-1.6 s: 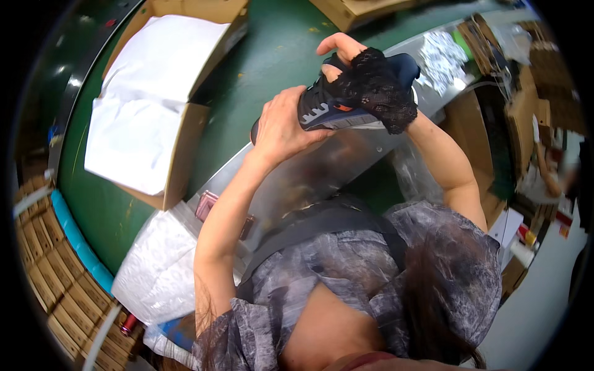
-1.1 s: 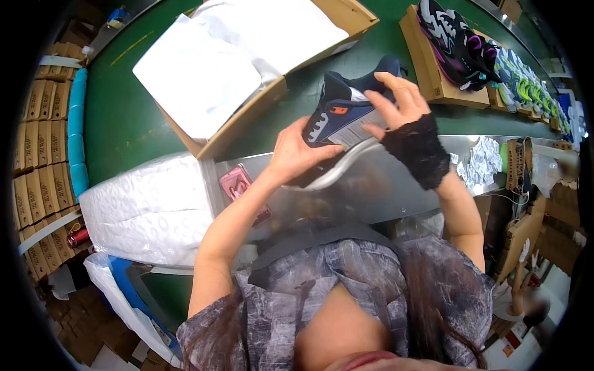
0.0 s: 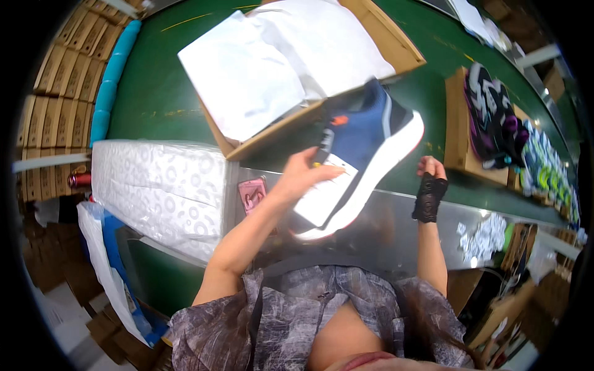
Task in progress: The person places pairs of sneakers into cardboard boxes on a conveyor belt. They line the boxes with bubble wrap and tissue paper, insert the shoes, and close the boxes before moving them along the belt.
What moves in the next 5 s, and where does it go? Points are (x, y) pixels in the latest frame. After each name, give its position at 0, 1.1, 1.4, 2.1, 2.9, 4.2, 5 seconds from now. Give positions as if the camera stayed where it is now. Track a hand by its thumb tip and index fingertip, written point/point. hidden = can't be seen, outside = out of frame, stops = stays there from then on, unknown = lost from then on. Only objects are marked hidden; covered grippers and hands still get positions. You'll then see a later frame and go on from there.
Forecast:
navy sneaker with orange and white sole: (357, 158) (312, 80) (280, 77) (305, 74) hidden hidden hidden
FitVille cardboard shoe box: (297, 83) (353, 81) (363, 86) (334, 76) (305, 77) (298, 74) (296, 63)
plain white tissue paper: (283, 65) (283, 65) (283, 65) (357, 59) (291, 89) hidden hidden
left hand: (338, 173)/(334, 158) (308, 78)/(310, 86) (249, 90)/(267, 90) (300, 73)/(303, 84) (254, 122)/(232, 107) (230, 59)/(259, 56) (251, 93)/(268, 100)
right hand: (426, 158)/(423, 157) (421, 129)/(435, 120) (428, 83)/(456, 78) (374, 37)/(365, 20) (310, 200)/(303, 184) (370, 66)/(396, 51) (388, 47)/(404, 32)

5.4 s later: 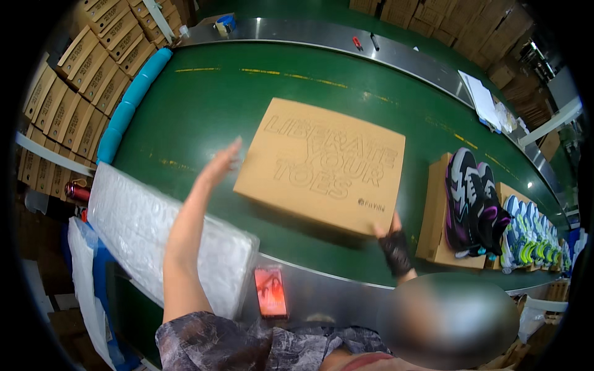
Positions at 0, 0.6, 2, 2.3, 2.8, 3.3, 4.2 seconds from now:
FitVille cardboard shoe box: (322, 167) (328, 147) (321, 110) (279, 39) (300, 28) stops
361° kids cardboard shoe box: (444, 218) (444, 218) (444, 218) (444, 218) (444, 218) (440, 206) (354, 124)
black and purple sneaker (left shoe): (463, 202) (463, 202) (463, 202) (463, 202) (463, 202) (449, 183) (325, 85)
black and purple sneaker (right shoe): (490, 206) (490, 206) (490, 206) (490, 206) (490, 206) (479, 195) (370, 84)
left hand: (239, 143)/(238, 147) (242, 153)/(260, 150) (240, 156)/(261, 144) (240, 64)/(257, 73) (279, 98)/(273, 107) (204, 207)/(196, 196) (221, 247)/(206, 235)
right hand: (375, 223)/(384, 203) (388, 207)/(410, 173) (421, 91)/(441, 61) (378, 216)/(388, 194) (393, 281)/(394, 275) (446, 249)/(437, 244) (371, 131)/(371, 130)

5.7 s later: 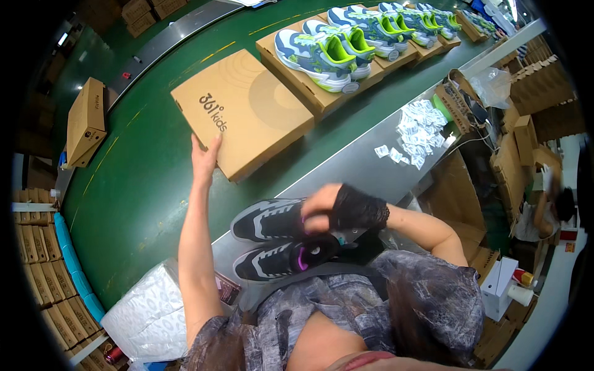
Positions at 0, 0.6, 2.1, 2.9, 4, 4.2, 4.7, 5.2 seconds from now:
361° kids cardboard shoe box: (241, 113) (316, 75) (228, 158) (181, 199) stops
black and purple sneaker (left shoe): (283, 259) (283, 259) (283, 259) (283, 259) (283, 259) (283, 259) (195, 217) (184, 203)
black and purple sneaker (right shoe): (274, 220) (292, 216) stops
ring-patterned tissue paper sheet: hidden hidden (163, 328) (139, 303) (239, 176) (247, 162) (232, 138) (187, 167)
left hand: (219, 136)/(208, 130) (304, 81)/(285, 86) (176, 315)/(176, 319) (108, 343)/(104, 327) (153, 231)/(158, 234) (165, 228)/(169, 227) (123, 217)/(129, 226) (109, 188)/(129, 193)
right hand: (314, 228)/(308, 218) (341, 110)/(344, 84) (240, 213)/(222, 217) outside (382, 86)/(389, 91) (336, 218)/(331, 207) (234, 246)/(233, 230) (183, 212)/(197, 210)

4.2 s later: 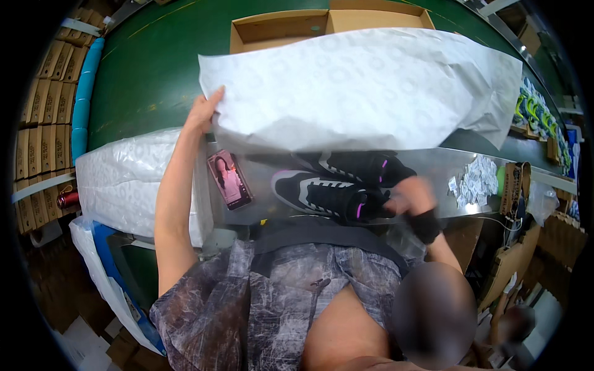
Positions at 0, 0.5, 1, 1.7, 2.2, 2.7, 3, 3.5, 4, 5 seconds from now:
361° kids cardboard shoe box: (329, 22) (329, 22) (329, 22) (329, 22) (329, 22) (329, 22) (329, 22) (322, 64) (292, 70) (266, 132)
black and purple sneaker (left shoe): (329, 197) (301, 98) (265, 81) (261, 112) hidden hidden hidden hidden hidden hidden
black and purple sneaker (right shoe): (360, 167) (360, 167) (360, 167) (360, 167) (360, 167) (340, 154) (276, 67) (297, 70) hidden hidden
ring-patterned tissue paper sheet: (357, 93) (355, 64) (312, 51) (301, 55) (309, 66) (321, 47) (321, 47) (321, 47) hidden hidden
left hand: (224, 91)/(225, 93) (185, 54)/(182, 67) (207, 12)/(222, 32) (250, 66)/(250, 63) (285, 112)/(278, 84) (314, 181)/(316, 135) (252, 89)/(249, 80) (301, 67)/(288, 90) (252, 83)/(252, 87) (150, 167)/(190, 141)
right hand: (395, 197)/(400, 184) (347, 154)/(346, 138) (263, 87)/(277, 96) (327, 110)/(336, 86) (434, 154)/(436, 151) (391, 190)/(388, 161) (359, 173)/(359, 138) (356, 118)/(353, 118) (353, 122)/(333, 101) (390, 139)/(389, 135)

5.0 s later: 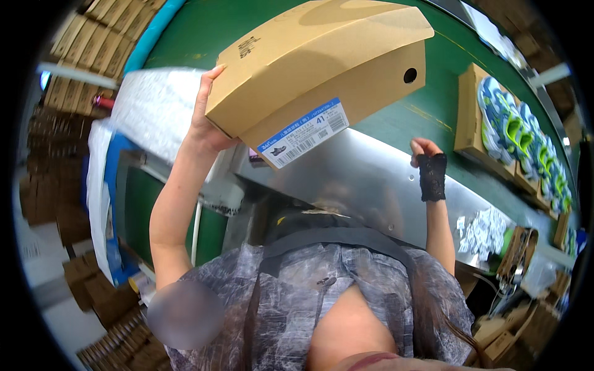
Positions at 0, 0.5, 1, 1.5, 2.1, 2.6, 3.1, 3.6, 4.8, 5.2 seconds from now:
361° kids cardboard shoe box: (316, 82) (188, 172) (159, 234) (158, 252) (157, 242) (141, 227) (141, 227) hidden hidden hidden
361° kids cardboard shoe box: (475, 121) (475, 121) (475, 121) (475, 121) (475, 121) (475, 121) (475, 121) (475, 121) (475, 121) (470, 104)
left hand: (218, 65)/(255, 66) (141, 217)/(153, 201) (149, 273)/(161, 257) (162, 281)/(174, 267) (160, 278)/(168, 263) (155, 198)/(163, 194) (288, 160)/(295, 161) (410, 181)/(411, 188) (418, 104)/(408, 108) (443, 110)/(434, 104)
right hand: (413, 144)/(413, 142) (373, 150)/(366, 152) (297, 179)/(300, 184) (255, 180)/(250, 184) (251, 174)/(252, 182) (327, 193)/(325, 189) (450, 213)/(457, 208) (415, 196)/(419, 185) (512, 358)/(528, 340) (543, 299)/(531, 294)

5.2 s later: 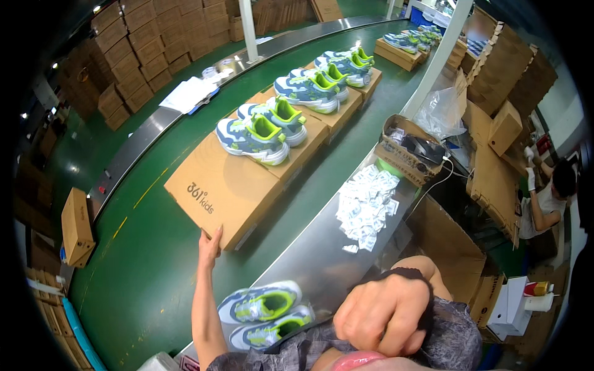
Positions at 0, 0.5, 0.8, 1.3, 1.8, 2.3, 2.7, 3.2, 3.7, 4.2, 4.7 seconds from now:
361° kids cardboard shoe box: (223, 190) (293, 156) (262, 173) (234, 222) (225, 232) (221, 240) (236, 238) stops
blue and lime sneaker (left shoe): (271, 332) (271, 332) (271, 332) (271, 332) (271, 332) (271, 332) (271, 332) (271, 332) (271, 332) (270, 328) (184, 283)
ring-patterned tissue paper sheet: hidden hidden hidden hidden outside outside (127, 353) (196, 215) (233, 219) (247, 203) (227, 219)
small white desiccant packet: hidden hidden hidden (217, 285) (210, 297) (210, 297) (210, 297) hidden hidden hidden hidden
left hand: (220, 227)/(216, 227) (291, 192)/(274, 183) (235, 212)/(252, 222) (218, 283)/(204, 274) outside outside (116, 351)/(117, 344) (200, 311)/(170, 286) (152, 310)/(149, 313) (183, 295)/(183, 290) (156, 308)/(156, 305)
right hand: (419, 349)/(389, 356) (316, 193)/(309, 178) (293, 218)/(293, 185) (304, 243)/(307, 246) (233, 293)/(224, 277) (231, 305)/(223, 295) (169, 367)/(142, 331) (265, 165)/(269, 167) (336, 173)/(337, 179) (300, 318)/(294, 314) (229, 294)/(236, 288)

